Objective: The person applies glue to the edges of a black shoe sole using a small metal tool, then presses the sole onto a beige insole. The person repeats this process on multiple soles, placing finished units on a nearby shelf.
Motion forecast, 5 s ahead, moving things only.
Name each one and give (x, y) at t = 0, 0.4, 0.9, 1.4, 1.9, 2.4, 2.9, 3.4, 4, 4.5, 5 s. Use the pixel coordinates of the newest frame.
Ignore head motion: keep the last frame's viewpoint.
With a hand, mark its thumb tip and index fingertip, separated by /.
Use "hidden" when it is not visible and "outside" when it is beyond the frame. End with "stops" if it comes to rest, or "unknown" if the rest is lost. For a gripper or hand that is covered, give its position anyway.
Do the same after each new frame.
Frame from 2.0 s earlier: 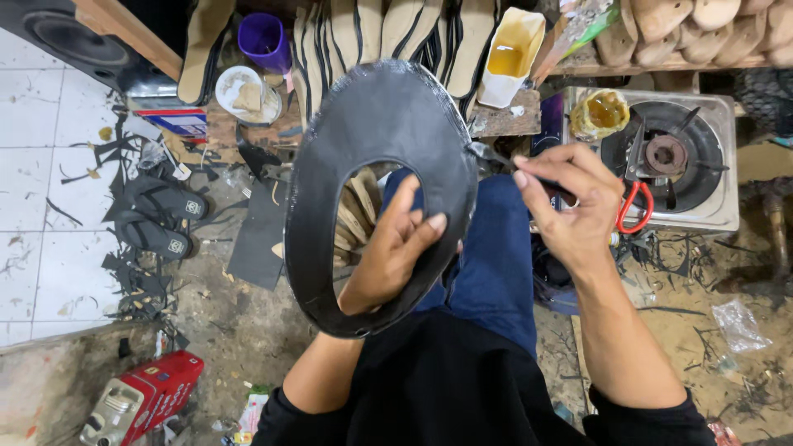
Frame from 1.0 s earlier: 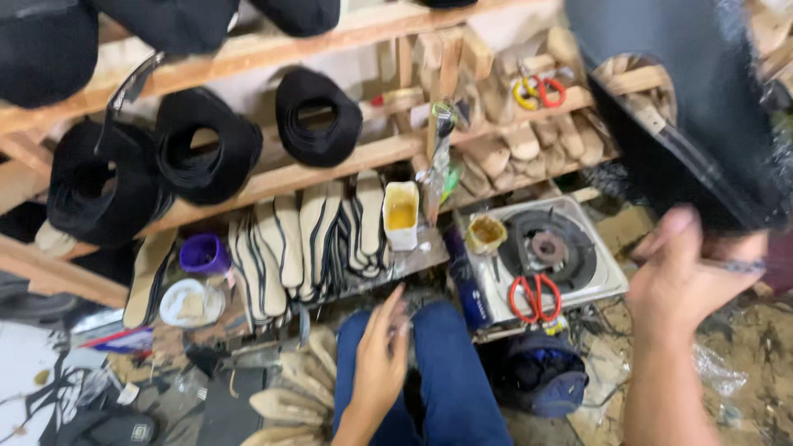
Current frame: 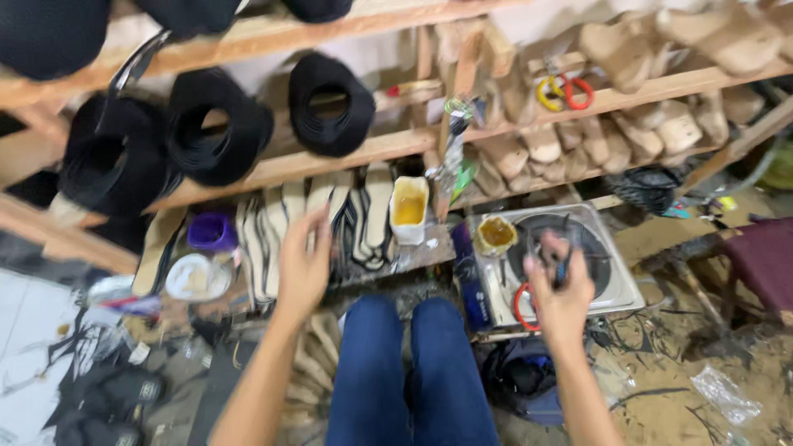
black shoe upper: (331, 104) (330, 100) (321, 112) (387, 400) (355, 424) (350, 392) (310, 376) (306, 393) (327, 355) (351, 337) (367, 356)
small glue brush: (556, 264) (591, 373) (583, 370) (471, 331) (451, 348) (458, 342) (516, 251) (507, 237) (609, 201) (386, 332) (395, 329)
left hand: (323, 234)/(324, 217) (331, 109)/(288, 112) (320, 168)/(303, 147) (398, 333)/(417, 335) (379, 352)/(379, 339) (418, 361)/(399, 327) (371, 359)/(351, 329) (359, 365)/(337, 340) (363, 343)/(352, 317) (364, 341)/(360, 316) (367, 353)/(359, 321)
right hand: (531, 262)/(547, 243) (558, 364)/(569, 348) (550, 364)/(559, 347) (436, 342)/(435, 332) (417, 349)/(417, 345) (424, 354)/(429, 334) (521, 258)/(521, 246) (515, 230)/(522, 228) (618, 224)/(620, 209) (398, 339)/(392, 331) (415, 344)/(402, 335)

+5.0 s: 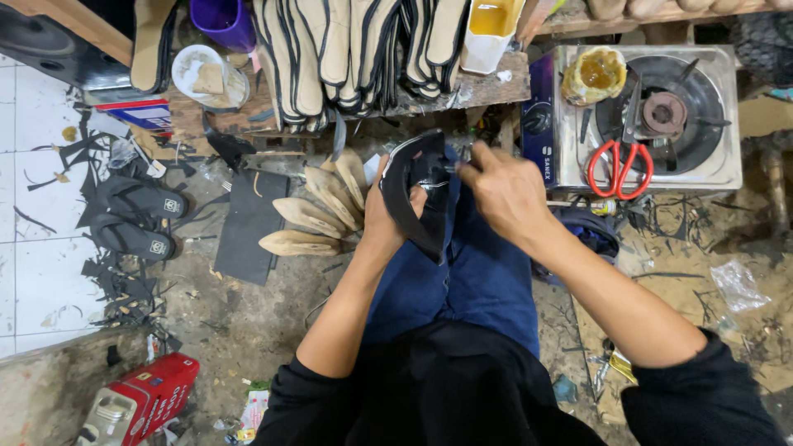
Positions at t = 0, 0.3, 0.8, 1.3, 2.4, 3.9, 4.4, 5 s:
black shoe upper: (418, 192) (422, 201) (424, 214) (407, 213) (386, 228) (398, 197) (415, 255) (449, 267)
small glue brush: (456, 166) (452, 184) (458, 197) (453, 180) (440, 201) (476, 218) (481, 192) (466, 209)
left hand: (418, 189)/(414, 150) (419, 195)/(414, 160) (423, 198)/(408, 160) (418, 190)/(402, 160) (410, 205)/(399, 160) (409, 192)/(408, 161) (430, 198)/(405, 175) (438, 208)/(436, 201)
right hand: (478, 186)/(464, 175) (472, 197)/(461, 188) (482, 205)/(472, 199) (469, 192)/(464, 187) (460, 223)/(448, 206) (506, 232)/(487, 218) (445, 217)/(458, 198) (452, 222)/(452, 224)

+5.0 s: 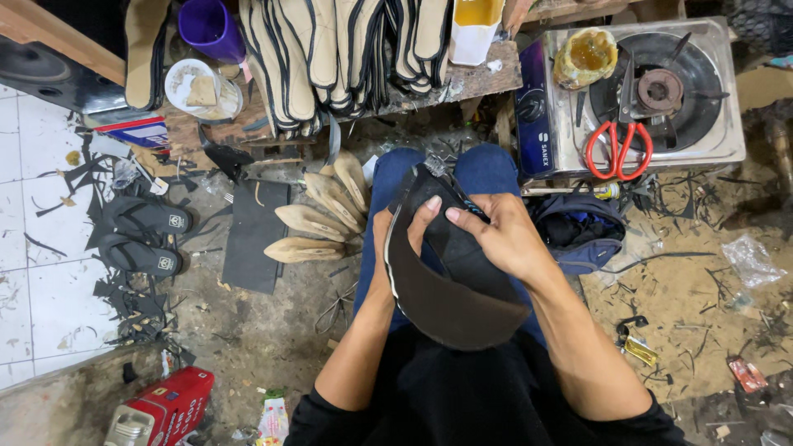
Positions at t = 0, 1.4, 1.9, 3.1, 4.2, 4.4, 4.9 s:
black shoe upper: (452, 260) (347, 279) (352, 278) (341, 136) (403, 226) (408, 226) (425, 262)
small glue brush: (465, 201) outside outside (498, 108) (478, 158) (467, 165) (455, 163)
left hand: (436, 202)/(434, 195) (389, 201)/(392, 203) (377, 197)/(390, 198) (391, 160)/(409, 147) (377, 169)/(381, 161) (371, 168)/(375, 152) (383, 175)/(385, 160)
right hand: (452, 215)/(452, 217) outside (503, 0)/outside (505, 117)/(502, 98) (481, 164)/(478, 147) (480, 168)/(477, 153) (472, 172)/(469, 154)

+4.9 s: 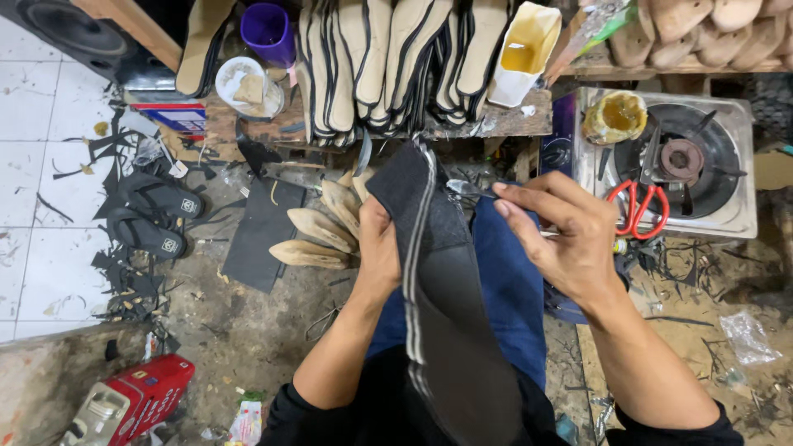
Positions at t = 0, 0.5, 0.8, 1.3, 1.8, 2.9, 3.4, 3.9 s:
black shoe upper: (440, 285) (390, 280) (365, 297) (426, 304) (421, 300) (409, 243) (398, 225) (418, 217)
small glue brush: (489, 196) (484, 227) (510, 214) (501, 211) (492, 226) (532, 54) (560, 64) (516, 168)
left hand: (413, 196)/(417, 181) (377, 186)/(390, 175) (406, 180)/(388, 150) (416, 185)/(379, 148) (405, 175)/(368, 143) (437, 228)/(440, 212) (427, 215)/(427, 197) (459, 213)/(454, 182)
right hand: (504, 207)/(505, 190) (503, 234)/(499, 217) (521, 222)/(522, 205) (503, 217)/(507, 207) (500, 233)/(502, 219) (550, 44)/(555, 37) (572, 58)/(579, 56) (516, 175)/(517, 159)

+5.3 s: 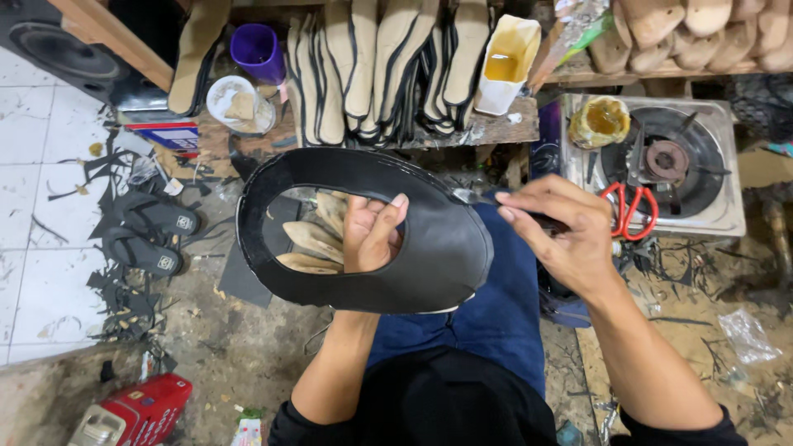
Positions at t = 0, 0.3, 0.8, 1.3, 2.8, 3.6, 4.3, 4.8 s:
black shoe upper: (369, 230) (367, 239) (372, 247) (362, 246) (394, 230) (395, 230) (397, 225) (397, 218)
small glue brush: (502, 204) (529, 213) (537, 202) (520, 213) (497, 239) (495, 229) (489, 263) (488, 266)
left hand: (402, 203)/(392, 181) (395, 211)/(410, 208) (427, 239)/(424, 244) (409, 233)/(404, 253) (393, 208)/(386, 228) (427, 218)/(404, 233) (402, 203)/(397, 193) (401, 191)/(381, 154)
right hand: (509, 213)/(506, 196) (531, 221)/(529, 206) (539, 209)/(542, 192) (529, 216)/(530, 202) (509, 244)/(508, 230) (497, 230)/(499, 221) (495, 267)/(494, 256) (496, 274)/(496, 264)

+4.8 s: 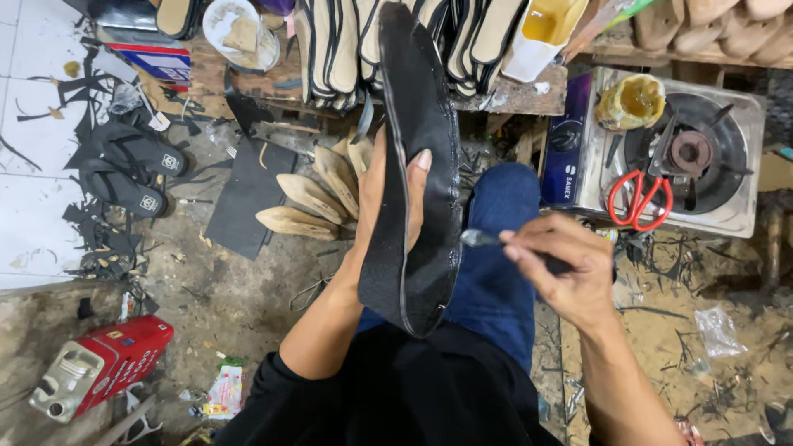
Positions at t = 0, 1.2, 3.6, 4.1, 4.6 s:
black shoe upper: (413, 180) (414, 202) hidden hidden hidden
small glue brush: (502, 242) (577, 100) hidden outside outside
left hand: (420, 150)/(403, 105) (470, 226)/(483, 179) unknown
right hand: (509, 252)/(510, 240) (581, 124)/(592, 103) unknown

